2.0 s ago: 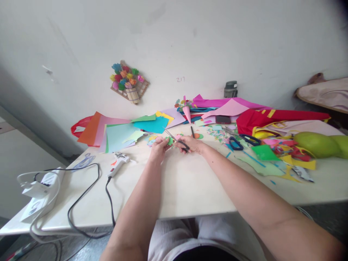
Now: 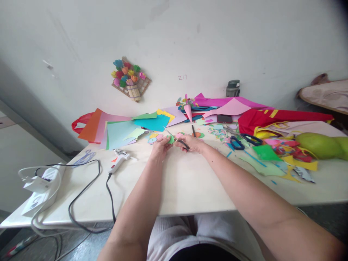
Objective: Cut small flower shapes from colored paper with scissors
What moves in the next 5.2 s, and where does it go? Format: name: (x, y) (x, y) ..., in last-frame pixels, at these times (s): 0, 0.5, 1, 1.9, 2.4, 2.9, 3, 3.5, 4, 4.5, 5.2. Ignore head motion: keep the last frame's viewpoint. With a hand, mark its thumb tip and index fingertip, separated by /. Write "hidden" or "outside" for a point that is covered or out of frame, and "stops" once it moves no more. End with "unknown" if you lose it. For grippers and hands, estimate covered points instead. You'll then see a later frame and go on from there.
black-handled scissors: (178, 140) (180, 140) (180, 139) (180, 140) (180, 141) (180, 141) (180, 141) (180, 141) (180, 141) (183, 131) (182, 131)
left hand: (170, 137)/(169, 138) (171, 138)/(168, 140) (172, 138)/(170, 141) (173, 138)/(169, 141) (174, 138)/(170, 141) (174, 138)/(170, 141) (174, 138)/(170, 141) (174, 138)/(170, 141) (174, 139)/(170, 142) (177, 143)/(175, 138) (178, 142)/(175, 145)
right hand: (172, 146)/(177, 145) (175, 144)/(180, 146) (177, 145)/(182, 146) (177, 146)/(183, 147) (177, 147)/(183, 147) (177, 147)/(183, 147) (176, 147)/(183, 147) (177, 147)/(182, 147) (176, 147)/(182, 147) (179, 141)/(182, 135) (180, 139)/(179, 133)

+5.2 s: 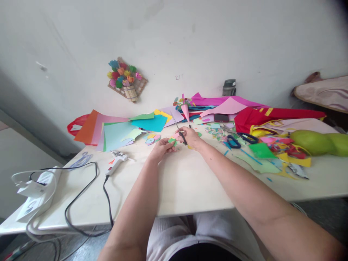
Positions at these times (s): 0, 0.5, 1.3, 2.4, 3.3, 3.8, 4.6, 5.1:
black-handled scissors: (179, 131) (180, 132) (176, 138) (175, 138) (175, 138) (176, 138) (179, 134) (179, 132)
left hand: (175, 142)/(172, 145) (172, 139)/(171, 142) (168, 138)/(166, 139) (169, 139)/(167, 140) (168, 139)/(165, 140) (168, 138)/(165, 140) (169, 139)/(166, 141) (175, 143)/(173, 145)
right hand: (177, 139)/(176, 133) (175, 140)/(177, 135) (173, 147)/(176, 141) (175, 146)/(175, 138) (173, 147)/(175, 139) (174, 146)/(175, 139) (174, 141)/(177, 136) (177, 140)/(176, 133)

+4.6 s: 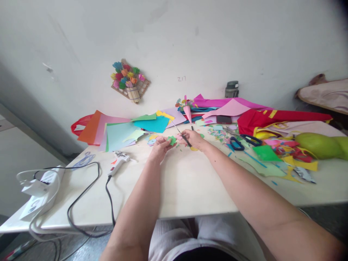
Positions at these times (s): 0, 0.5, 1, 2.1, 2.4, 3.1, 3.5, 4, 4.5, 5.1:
left hand: (172, 140)/(168, 142) (178, 144)/(175, 146) (174, 141)/(172, 143) (171, 139)/(168, 141) (170, 139)/(168, 141) (171, 139)/(168, 141) (171, 139)/(167, 141) (171, 139)/(168, 141) (175, 141)/(172, 143) (175, 143)/(173, 143)
right hand: (176, 142)/(180, 137) (179, 141)/(179, 134) (178, 141)/(179, 135) (176, 148)/(179, 145) (177, 148)/(179, 144) (177, 149)/(178, 143) (177, 149)/(177, 142) (176, 145)/(180, 139) (177, 142)/(179, 135) (179, 137)/(181, 131)

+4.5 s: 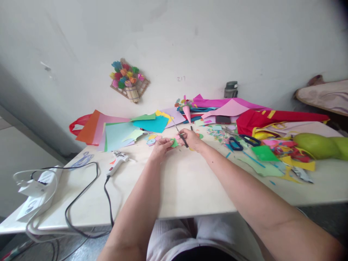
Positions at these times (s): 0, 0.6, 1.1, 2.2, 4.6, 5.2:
black-handled scissors: (181, 134) (183, 132) (180, 134) (182, 133) hidden (189, 129)

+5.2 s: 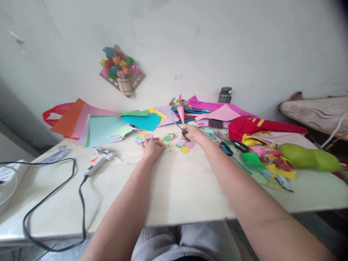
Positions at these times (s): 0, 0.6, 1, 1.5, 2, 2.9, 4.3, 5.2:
black-handled scissors: (182, 130) (181, 140) (181, 140) (183, 138) (185, 135) (183, 138) (183, 132) (181, 131)
yellow paper circle: (185, 149) (185, 149) (185, 149) (185, 149) (185, 149) (186, 147) hidden (172, 139)
left hand: (163, 147)/(164, 147) (162, 142)/(162, 139) (164, 142)/(164, 142) (180, 151)/(182, 145) (177, 146)/(178, 141) (182, 150)/(180, 146) unknown
right hand: (182, 139)/(182, 133) (186, 147)/(182, 141) (185, 147)/(182, 142) (188, 146)/(184, 141) (189, 142)/(186, 139) (188, 144)/(183, 140) (177, 139)/(178, 130) (176, 138)/(176, 130)

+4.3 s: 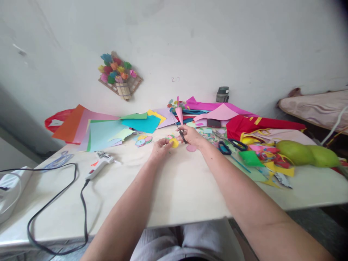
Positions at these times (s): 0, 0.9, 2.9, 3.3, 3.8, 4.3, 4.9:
black-handled scissors: (181, 133) (179, 133) (172, 142) stops
yellow paper circle: hidden (170, 141) (160, 139) stops
right hand: (176, 140)/(177, 132) (175, 140)/(174, 131) (170, 144)/(175, 147) (171, 146)/(174, 147) (171, 149)/(173, 148) stops

